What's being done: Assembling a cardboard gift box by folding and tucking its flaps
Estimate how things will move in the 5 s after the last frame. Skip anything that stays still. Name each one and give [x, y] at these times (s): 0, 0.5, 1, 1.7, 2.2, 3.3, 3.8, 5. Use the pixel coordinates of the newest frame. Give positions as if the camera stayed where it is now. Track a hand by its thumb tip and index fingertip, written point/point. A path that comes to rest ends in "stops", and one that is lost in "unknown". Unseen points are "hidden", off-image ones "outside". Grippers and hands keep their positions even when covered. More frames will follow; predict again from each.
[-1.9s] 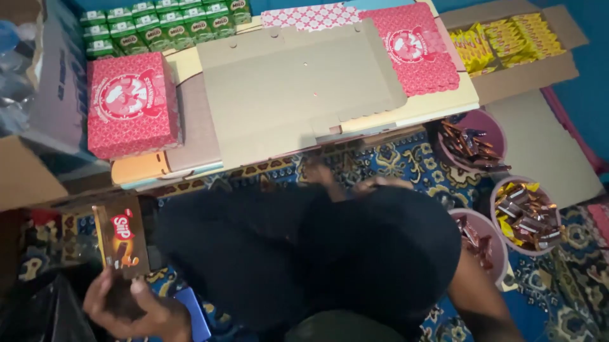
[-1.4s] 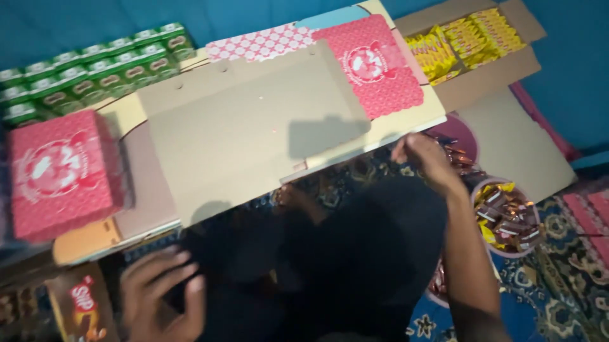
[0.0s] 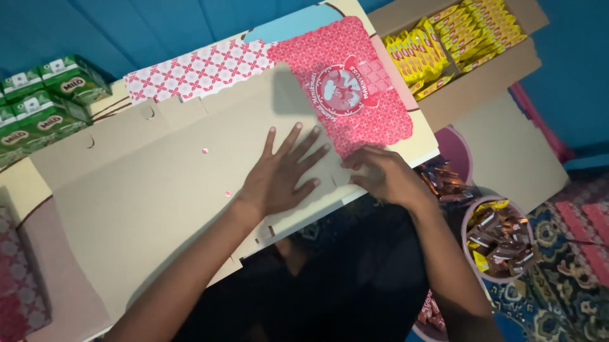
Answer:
left hand: [318, 184]/[327, 148] [318, 184]/[328, 149] [318, 184]/[328, 148] [317, 184]/[328, 148] [318, 183]/[328, 147] [314, 171]/[313, 128] [298, 124]/[276, 86] unknown
right hand: [348, 181]/[344, 165] [341, 173]/[336, 165] [337, 172]/[335, 163] [339, 170]/[336, 162] [337, 171]/[334, 163] [328, 176]/[339, 148] [335, 173]/[340, 149] [334, 175]/[329, 151]

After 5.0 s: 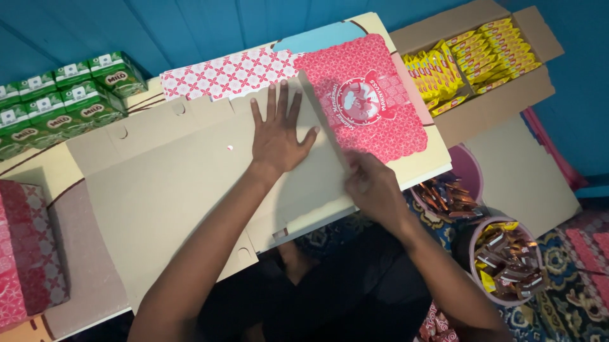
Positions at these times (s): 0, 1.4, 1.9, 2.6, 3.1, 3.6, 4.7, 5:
right hand: [348, 180]/[344, 156] [362, 177]/[352, 171] [362, 173]/[354, 169] [361, 179]/[353, 174] [357, 179]/[350, 176] [350, 182]/[348, 176] [359, 192]/[350, 178] [349, 181]/[353, 177]

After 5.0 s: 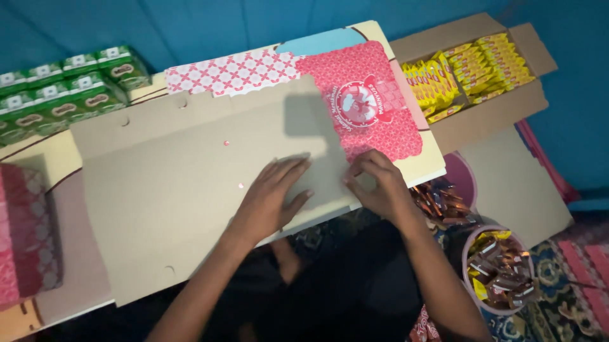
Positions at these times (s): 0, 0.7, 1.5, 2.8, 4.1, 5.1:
left hand: [310, 196]/[309, 162] [285, 229]/[274, 197] [288, 220]/[285, 210] [283, 205]/[285, 203] [291, 206]/[286, 194] [299, 156]/[278, 119]
right hand: [345, 182]/[349, 178] [333, 210]/[331, 188] [333, 198]/[331, 191] [342, 185]/[340, 185] [329, 189]/[329, 185] [322, 194]/[318, 188]

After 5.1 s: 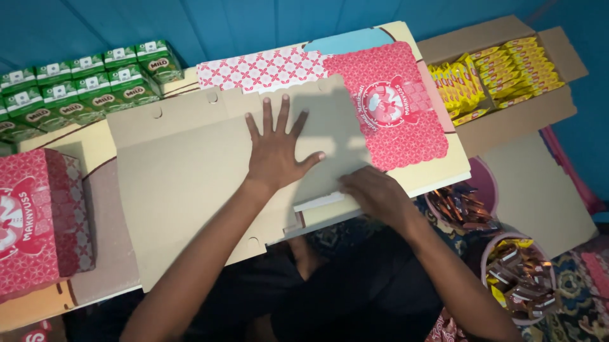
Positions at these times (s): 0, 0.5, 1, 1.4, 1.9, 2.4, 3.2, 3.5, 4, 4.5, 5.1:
right hand: [345, 192]/[342, 186] [343, 196]/[341, 188] [332, 206]/[334, 193] [311, 206]/[309, 197] [330, 200]/[332, 191] [343, 186]/[340, 183] [345, 189]/[341, 179] [333, 197]/[332, 189] [315, 206]/[313, 197] [314, 201]/[312, 192] [379, 175]/[380, 161]

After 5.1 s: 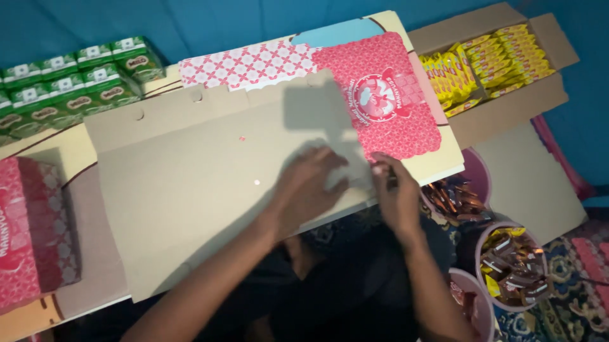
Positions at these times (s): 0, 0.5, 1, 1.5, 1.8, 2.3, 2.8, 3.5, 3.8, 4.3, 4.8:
left hand: [345, 172]/[343, 153] [351, 183]/[347, 176] [347, 180]/[345, 177] [334, 190]/[333, 181] [327, 182]/[326, 177] [310, 200]/[308, 190] [297, 194]/[294, 191] [243, 216]/[231, 183] [251, 219]/[236, 182] stops
right hand: [373, 171]/[374, 156] [361, 171]/[367, 159] [361, 171]/[366, 158] [361, 171]/[367, 158] [362, 171]/[367, 159] [361, 173]/[366, 159] [363, 174]/[365, 159] [363, 177]/[364, 168] [310, 209]/[309, 202] [307, 210]/[308, 209] [303, 195]/[300, 192]

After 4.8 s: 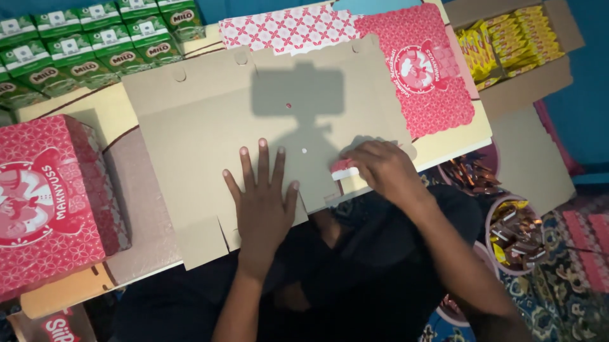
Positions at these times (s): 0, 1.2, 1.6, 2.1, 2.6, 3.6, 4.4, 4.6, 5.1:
left hand: [297, 184]/[282, 150] [298, 185]/[284, 151] [296, 186]/[283, 150] [293, 186]/[280, 148] [306, 207]/[295, 169] [306, 184]/[300, 173] [312, 144]/[296, 100] [321, 128]/[301, 85] [322, 132]/[309, 93]
right hand: [352, 161]/[347, 159] [384, 155]/[381, 155] [387, 162]/[382, 159] [370, 168]/[363, 153] [335, 177]/[325, 162] [333, 186]/[325, 167] [327, 186]/[324, 166] [325, 184]/[322, 168] [315, 167]/[311, 159]

